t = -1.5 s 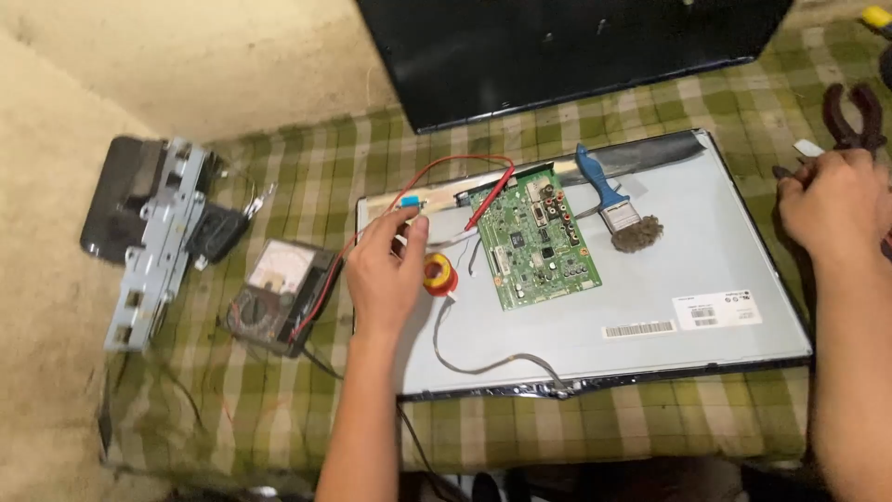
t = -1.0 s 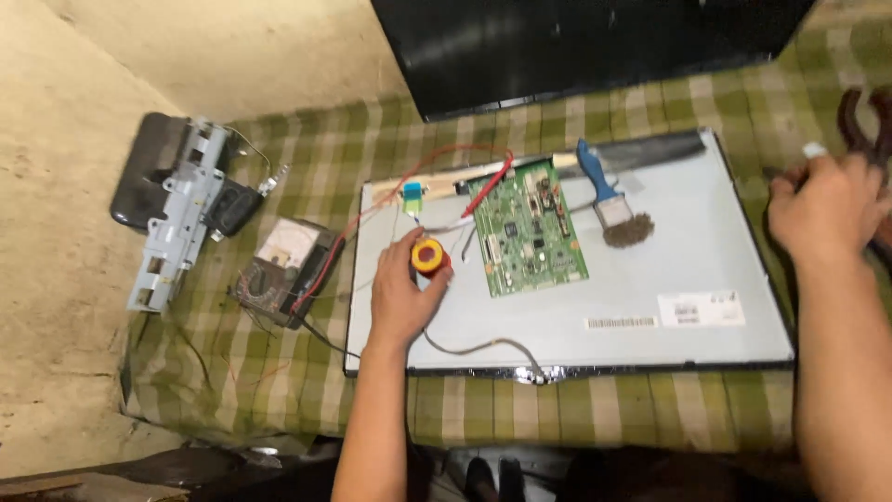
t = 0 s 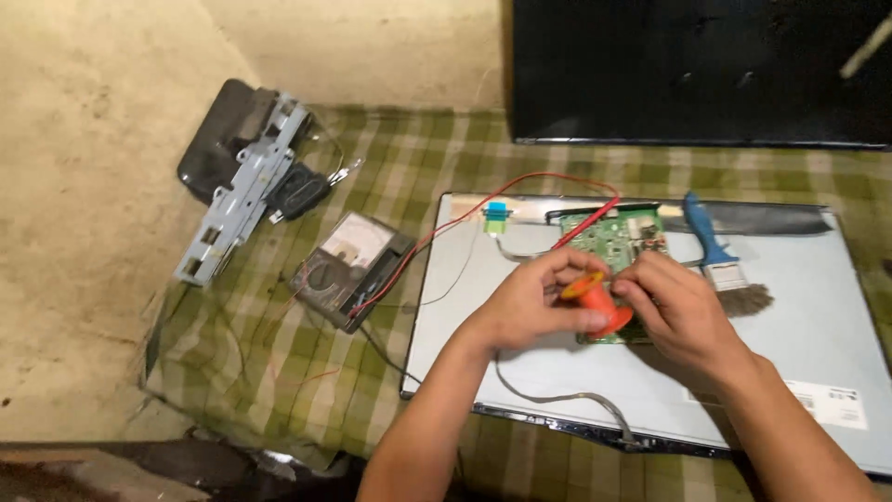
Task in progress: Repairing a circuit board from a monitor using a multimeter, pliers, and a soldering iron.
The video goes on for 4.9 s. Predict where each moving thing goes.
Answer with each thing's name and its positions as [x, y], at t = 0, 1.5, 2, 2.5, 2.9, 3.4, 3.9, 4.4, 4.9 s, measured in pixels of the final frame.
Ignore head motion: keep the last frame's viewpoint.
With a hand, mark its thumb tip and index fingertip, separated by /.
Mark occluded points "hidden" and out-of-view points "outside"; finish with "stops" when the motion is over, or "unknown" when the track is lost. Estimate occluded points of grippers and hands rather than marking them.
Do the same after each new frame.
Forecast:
orange and yellow solder spool: [595, 303] [409, 180] [430, 187] stops
thin gray wire piece: [453, 283] [453, 283] [457, 291] [622, 349] hidden hidden hidden [595, 257] [572, 233]
left hand: [600, 325]/[607, 273] [425, 196]/[363, 157] [450, 295]/[443, 293] [588, 317]/[576, 312] [743, 400]/[722, 386] [698, 403]/[701, 377] [593, 238]/[596, 234] [575, 236]/[581, 230] [562, 227]/[572, 217]
right hand: [624, 284]/[624, 293] [710, 237]/[715, 228] [692, 238]/[694, 231] [615, 310]/[604, 307] [717, 262]/[641, 265] [678, 282]/[678, 267] [850, 203]/[861, 186] outside outside

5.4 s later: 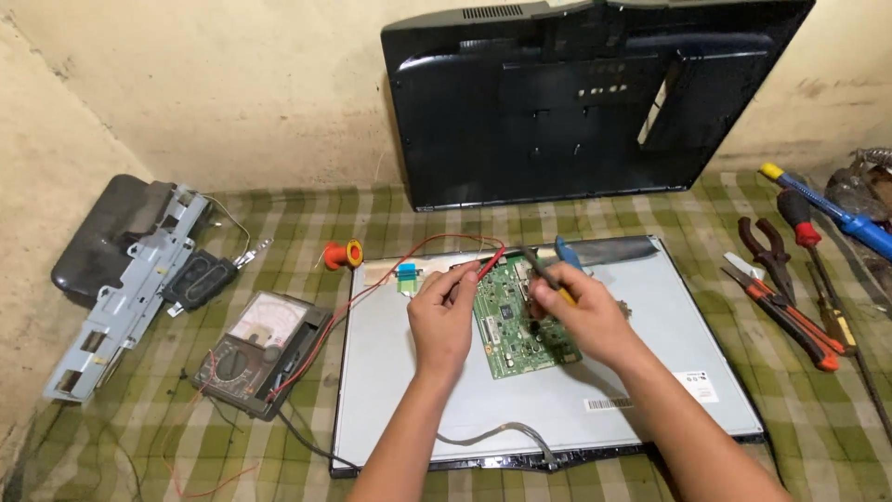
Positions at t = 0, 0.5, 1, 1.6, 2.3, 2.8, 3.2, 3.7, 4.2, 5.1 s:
yellow-handled cutting pliers: [549, 280] [523, 298] [544, 284] [604, 299] [619, 261] [541, 293] [614, 255] [517, 302] [521, 300] hidden
thin gray wire piece: [477, 266] [487, 277] hidden hidden hidden [507, 294] [484, 280] [492, 281] [495, 278] [518, 298]
left hand: [471, 277]/[474, 264] [482, 283]/[487, 269] [469, 285]/[476, 283] [522, 327]/[526, 322] [477, 287]/[472, 270] [502, 294]/[503, 288] [482, 284]/[495, 287] [487, 284]/[499, 274] [494, 286]/[504, 269] [519, 307]/[526, 307]
right hand: [537, 293]/[533, 294] [520, 306]/[513, 309] [517, 306]/[537, 307] [562, 294]/[565, 294] [572, 280]/[600, 269] [511, 309]/[533, 309] [588, 255]/[601, 266] [517, 314]/[508, 309] [522, 314]/[520, 319] [644, 233]/[618, 253]

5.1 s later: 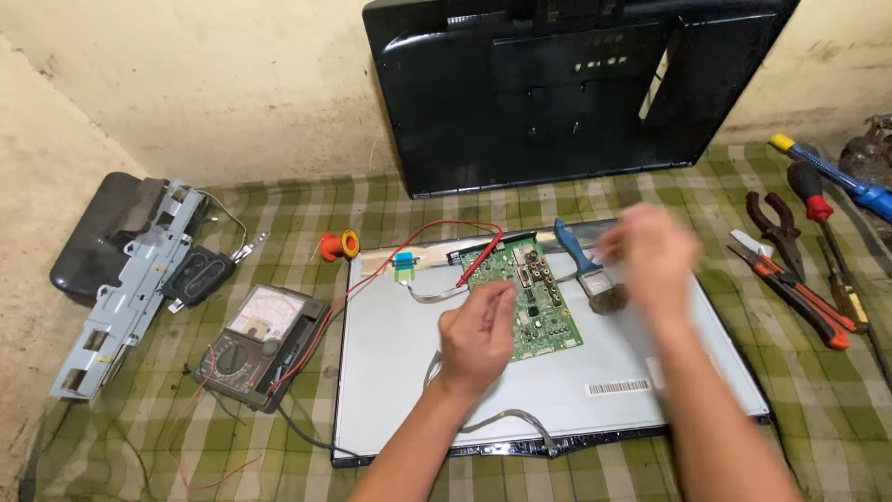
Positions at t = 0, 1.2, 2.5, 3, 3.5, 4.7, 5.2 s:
yellow-handled cutting pliers: hidden [566, 296] [525, 295] stops
thin gray wire piece: [513, 286] [512, 272] [479, 265] stops
left hand: [512, 295]/[519, 295] [505, 288]/[512, 277] [475, 270]/[480, 267] [484, 275]/[487, 269] [485, 279]/[485, 274] stops
right hand: [639, 215]/[613, 237] [539, 291]/[560, 304] [531, 309]/[521, 316] [526, 299]/[517, 302] [519, 304]/[516, 290] [519, 308]/[518, 295] [523, 302]/[524, 294]

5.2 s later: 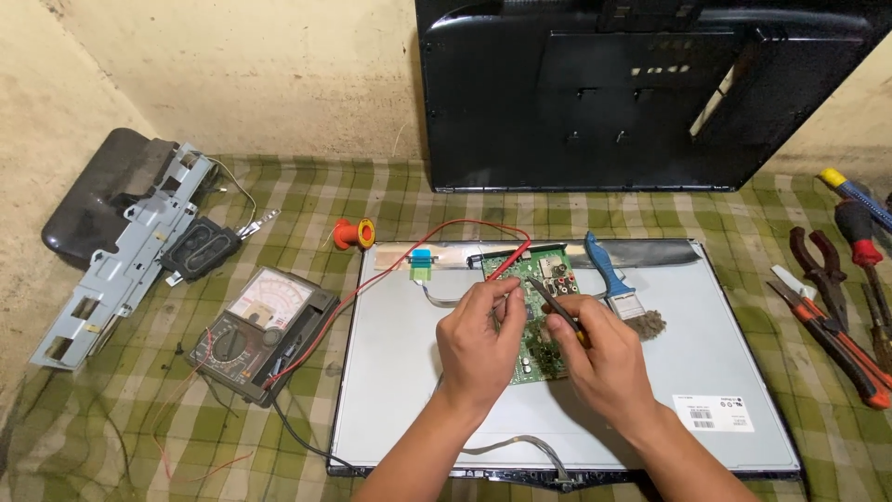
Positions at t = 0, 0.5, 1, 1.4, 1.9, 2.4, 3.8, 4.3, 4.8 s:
yellow-handled cutting pliers: [560, 312] [556, 314] [555, 335] [553, 338] [556, 341] [557, 340] [570, 336] [549, 347] [555, 347]
thin gray wire piece: [520, 282] [523, 284] [519, 281] [523, 282] [514, 269] [491, 255] [480, 250] [501, 251] [508, 251]
right hand: [555, 321]/[556, 312] [554, 325]/[559, 322] [564, 313]/[556, 345] [565, 315]/[558, 345] [563, 318]/[557, 349] [564, 318]/[562, 348] [576, 314]/[577, 344] [565, 326]/[558, 355] [572, 320]/[564, 349]

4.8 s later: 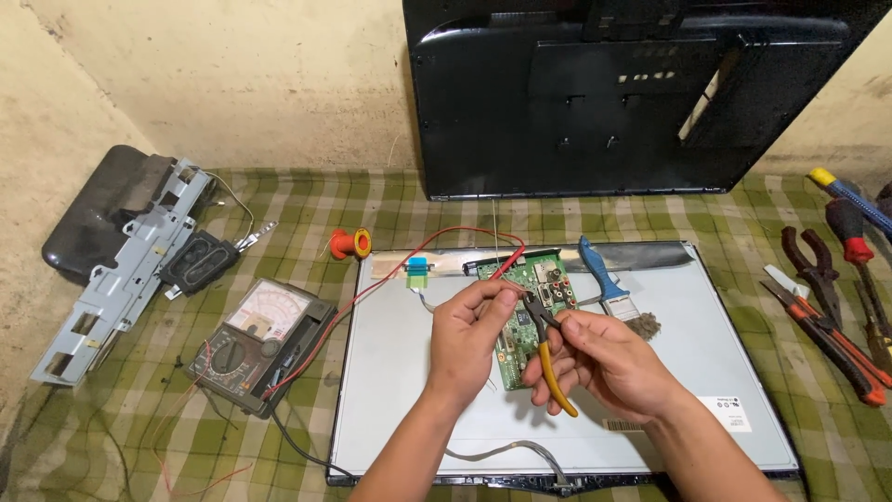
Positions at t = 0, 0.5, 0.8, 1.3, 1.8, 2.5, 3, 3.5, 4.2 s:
yellow-handled cutting pliers: [546, 349] [573, 336] [624, 306] [803, 279] outside [565, 319] [560, 321] [573, 342] [560, 317]
thin gray wire piece: [498, 255] [529, 292] [531, 302] hidden hidden [500, 282] [520, 296] [531, 304] [528, 299]
left hand: [512, 295]/[521, 291] [522, 300]/[530, 301] [529, 307]/[537, 309] [501, 297]/[503, 293] [499, 294]/[501, 288] [500, 299]/[501, 282] [517, 309]/[518, 293] [521, 312]/[532, 308] [524, 315]/[523, 301]
right hand: [562, 322]/[555, 351] [578, 312]/[579, 346] [627, 290]/[626, 331] [792, 245]/[765, 259] outside [550, 334]/[531, 335] [552, 332]/[529, 335] [575, 313]/[558, 341] [556, 329]/[543, 349]

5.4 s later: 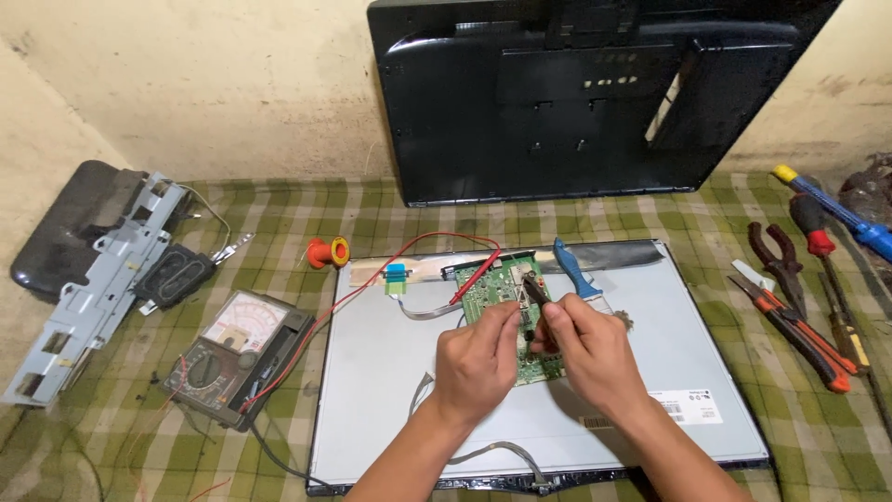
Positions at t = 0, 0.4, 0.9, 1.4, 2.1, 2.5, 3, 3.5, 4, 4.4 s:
yellow-handled cutting pliers: [541, 303] [560, 290] [730, 246] outside outside outside outside hidden hidden hidden
left hand: [515, 318]/[516, 305] [527, 323]/[533, 314] [556, 375]/[572, 362] [505, 334]/[497, 317] [509, 329]/[512, 322] [505, 324]/[508, 314] [518, 322]/[519, 315] [513, 316]/[515, 310] [507, 309]/[507, 303] [506, 304]/[505, 300]
right hand: [548, 309]/[545, 336] [566, 294]/[560, 323] [738, 230]/[703, 255] outside [851, 332]/[863, 331] [548, 284]/[539, 248] [531, 310]/[525, 311] [508, 332]/[512, 341] [525, 312]/[518, 313] [513, 326]/[506, 313]

